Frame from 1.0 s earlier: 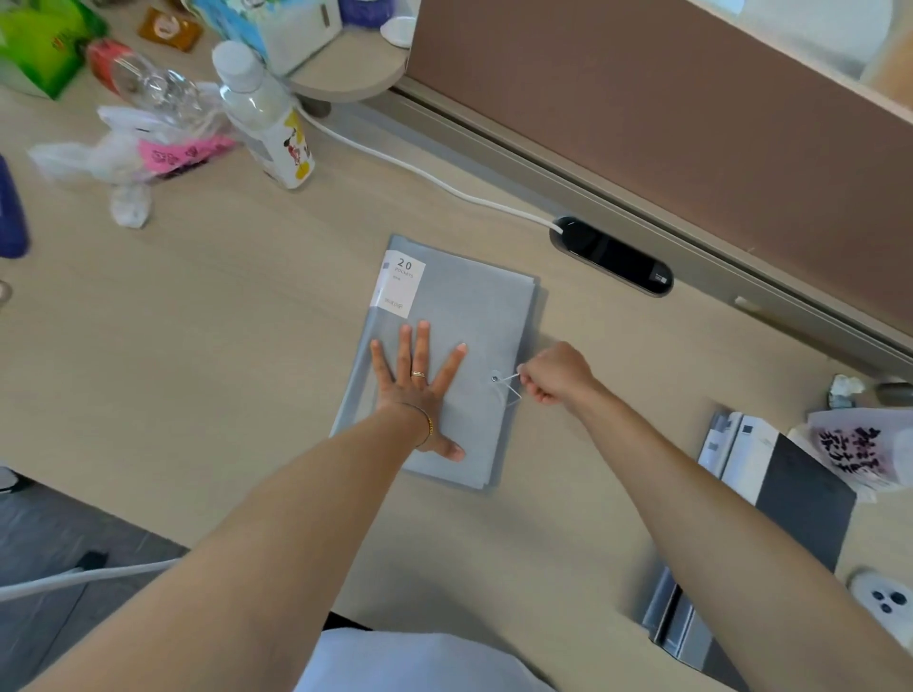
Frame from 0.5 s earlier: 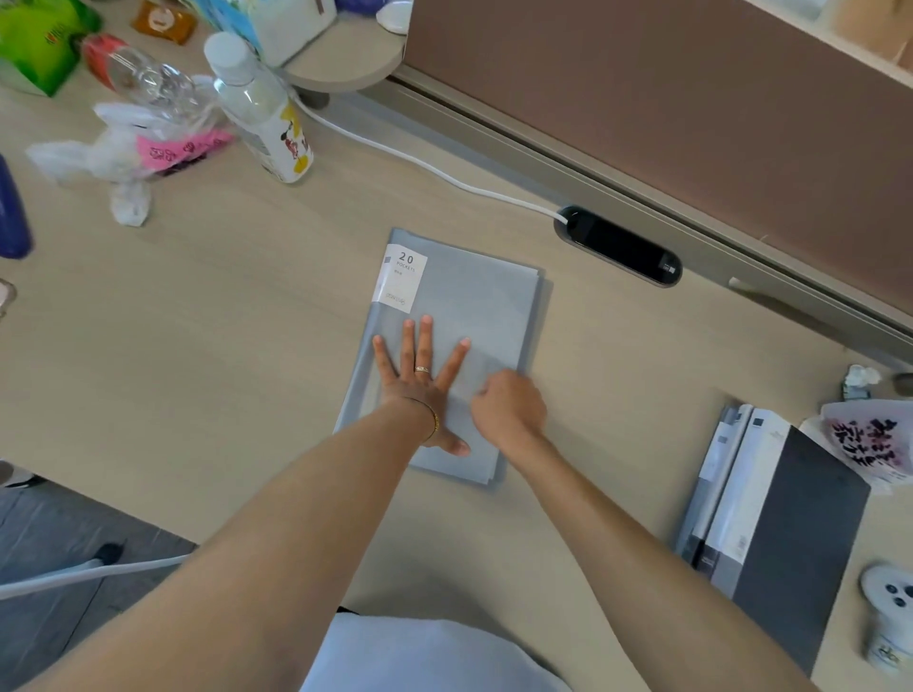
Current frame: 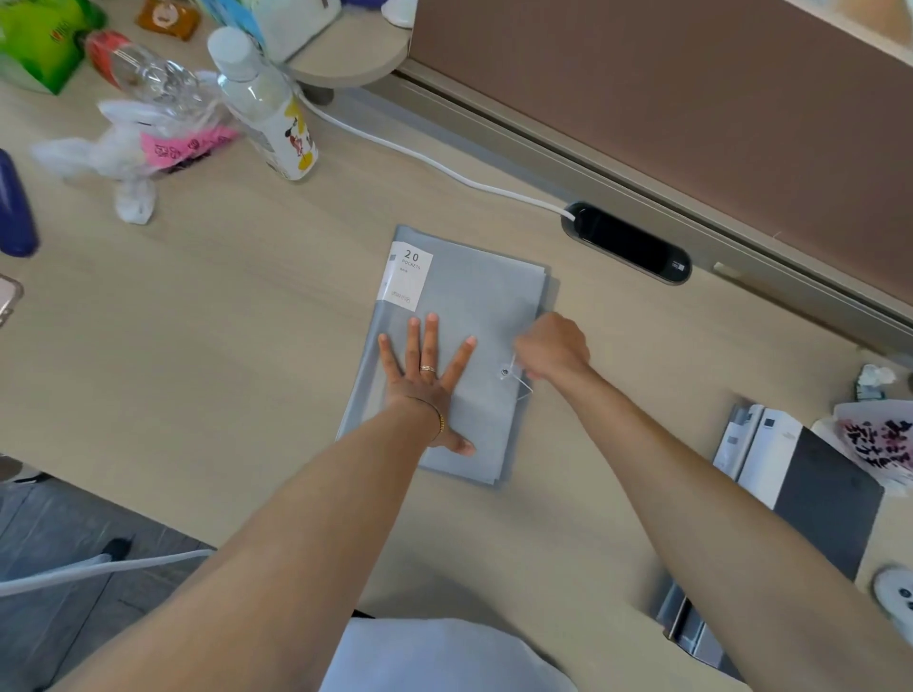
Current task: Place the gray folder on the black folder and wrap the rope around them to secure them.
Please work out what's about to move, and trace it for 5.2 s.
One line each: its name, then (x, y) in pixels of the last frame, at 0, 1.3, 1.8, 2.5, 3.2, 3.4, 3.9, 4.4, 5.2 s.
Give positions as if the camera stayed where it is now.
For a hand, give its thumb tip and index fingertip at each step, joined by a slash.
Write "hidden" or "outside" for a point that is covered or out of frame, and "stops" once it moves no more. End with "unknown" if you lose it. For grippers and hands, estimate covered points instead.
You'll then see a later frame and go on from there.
gray translucent folder with string clasp: (448, 352) (448, 352) (448, 352) (448, 352) (448, 352) (448, 352) (448, 352) (449, 356) (508, 402)
left hand: (475, 444)/(462, 333) (476, 445)/(463, 333) (476, 444)/(464, 333) (476, 445)/(463, 333) (475, 445)/(463, 332) (476, 444)/(464, 333) (476, 443)/(465, 333) (426, 369)/(387, 313) (450, 357)/(454, 358)
right hand: (530, 357)/(524, 362) (512, 399)/(513, 407) (489, 346)/(498, 352) (528, 376)/(525, 377) (504, 362)/(514, 371) (506, 359)/(514, 376) (522, 362)/(525, 378) (536, 384)/(526, 363) (610, 418)/(599, 419)

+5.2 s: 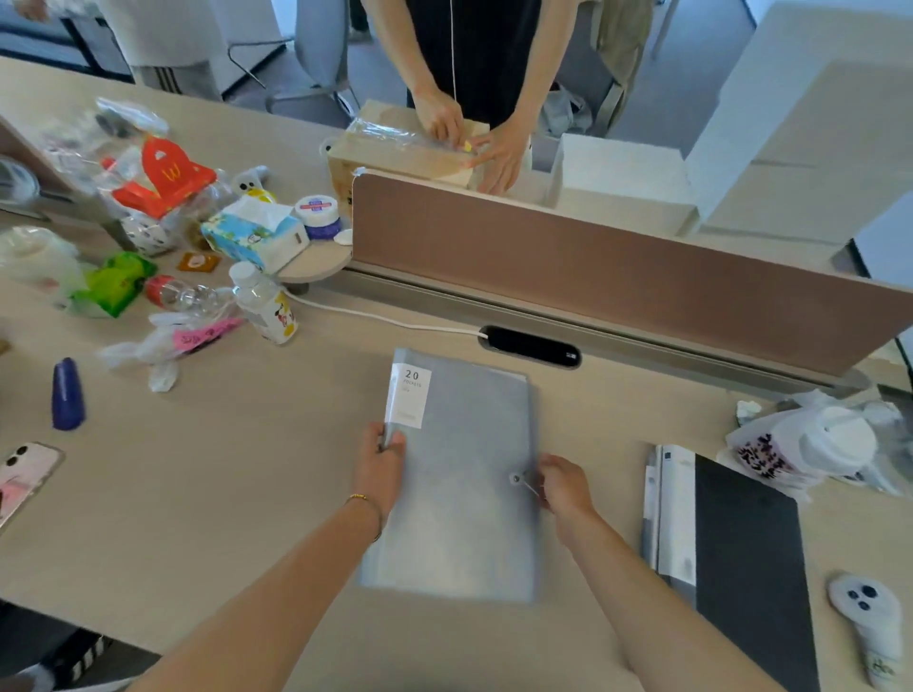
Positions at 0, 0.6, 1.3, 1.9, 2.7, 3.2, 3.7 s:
gray translucent folder with string clasp: (455, 474) (656, 540) (721, 589) (718, 589) (711, 499) (665, 460) (486, 444)
black folder stack: (735, 564) (735, 564) (735, 564) (719, 511) (696, 435) (680, 363) (552, 470)
left hand: (398, 437)/(401, 438) (607, 499)/(595, 476) (685, 566)/(669, 512) (728, 558)/(672, 530) (686, 507)/(655, 460) (636, 452)/(617, 410) (450, 409)/(426, 396)
right hand: (536, 470)/(524, 471) (761, 540)/(757, 562) (833, 619)/(820, 596) (812, 622)/(812, 611) (792, 520)/(804, 510) (739, 484)/(751, 508) (552, 428)/(565, 453)

